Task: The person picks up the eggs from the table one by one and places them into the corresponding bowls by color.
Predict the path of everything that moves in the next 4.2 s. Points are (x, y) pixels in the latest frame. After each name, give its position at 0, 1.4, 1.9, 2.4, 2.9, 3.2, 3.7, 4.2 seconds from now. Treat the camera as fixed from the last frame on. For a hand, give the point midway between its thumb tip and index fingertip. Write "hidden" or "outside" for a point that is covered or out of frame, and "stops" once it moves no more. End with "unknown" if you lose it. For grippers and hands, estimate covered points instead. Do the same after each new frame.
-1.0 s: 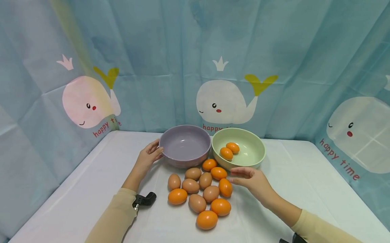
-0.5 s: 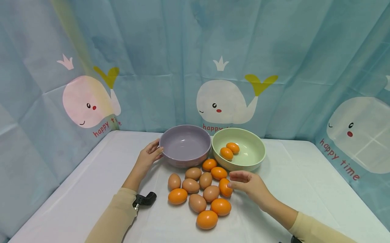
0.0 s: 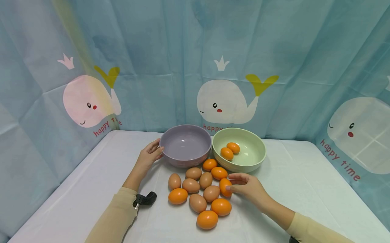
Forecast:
orange egg: (226, 188) (228, 186) (230, 178) (233, 163) (232, 154) (233, 150) (235, 145) (238, 143)
right hand: (223, 183) (223, 184) (226, 175) (228, 160) (229, 151) (230, 148) (231, 141) (234, 140)

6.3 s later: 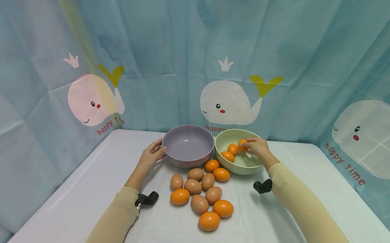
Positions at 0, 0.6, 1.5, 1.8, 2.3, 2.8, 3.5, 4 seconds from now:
right hand: (240, 142) (239, 146) (239, 147) (239, 147) (240, 144) (240, 144) (238, 155) (233, 168)

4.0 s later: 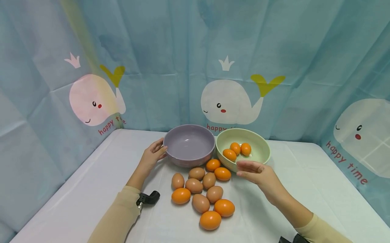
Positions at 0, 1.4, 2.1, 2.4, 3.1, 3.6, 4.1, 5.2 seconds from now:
orange egg: (224, 208) (224, 208) (224, 208) (224, 208) (224, 208) (224, 208) (224, 208) (230, 184)
right hand: (234, 168) (227, 195) (224, 204) (224, 206) (223, 209) (223, 209) (222, 211) (229, 185)

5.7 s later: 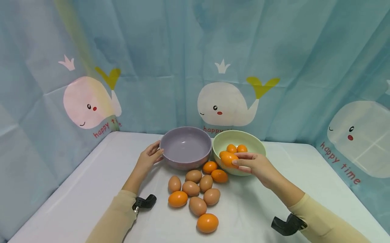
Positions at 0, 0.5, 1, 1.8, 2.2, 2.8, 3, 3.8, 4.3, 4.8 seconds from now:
orange egg: (230, 160) (228, 149) (226, 147) (224, 146) (223, 145) (223, 147) (222, 147) (223, 151) (223, 153) (225, 155)
right hand: (229, 160) (227, 149) (225, 146) (222, 145) (221, 144) (220, 146) (219, 147) (220, 151) stops

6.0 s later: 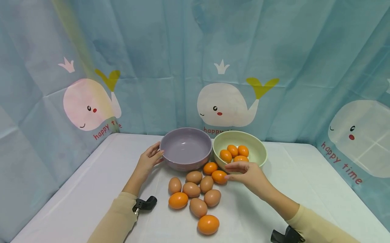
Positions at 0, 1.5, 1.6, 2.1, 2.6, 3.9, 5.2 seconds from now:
brown egg: (212, 198) (212, 198) (212, 198) (213, 198) (213, 199) (201, 167) (183, 150)
right hand: (222, 172) (212, 193) (212, 194) (210, 196) (209, 197) (195, 167) (179, 150)

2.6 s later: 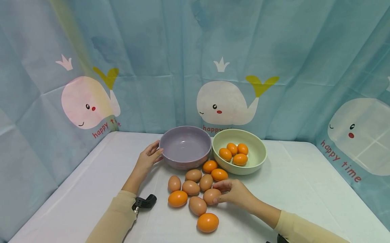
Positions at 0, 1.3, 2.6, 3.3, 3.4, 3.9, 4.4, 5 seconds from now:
brown egg: (212, 197) (200, 166) (183, 149) (184, 153) (183, 154) (184, 155) (185, 155) (187, 152)
right hand: (209, 196) (195, 165) (178, 149) (178, 154) (178, 155) (179, 156) (180, 154) (188, 156)

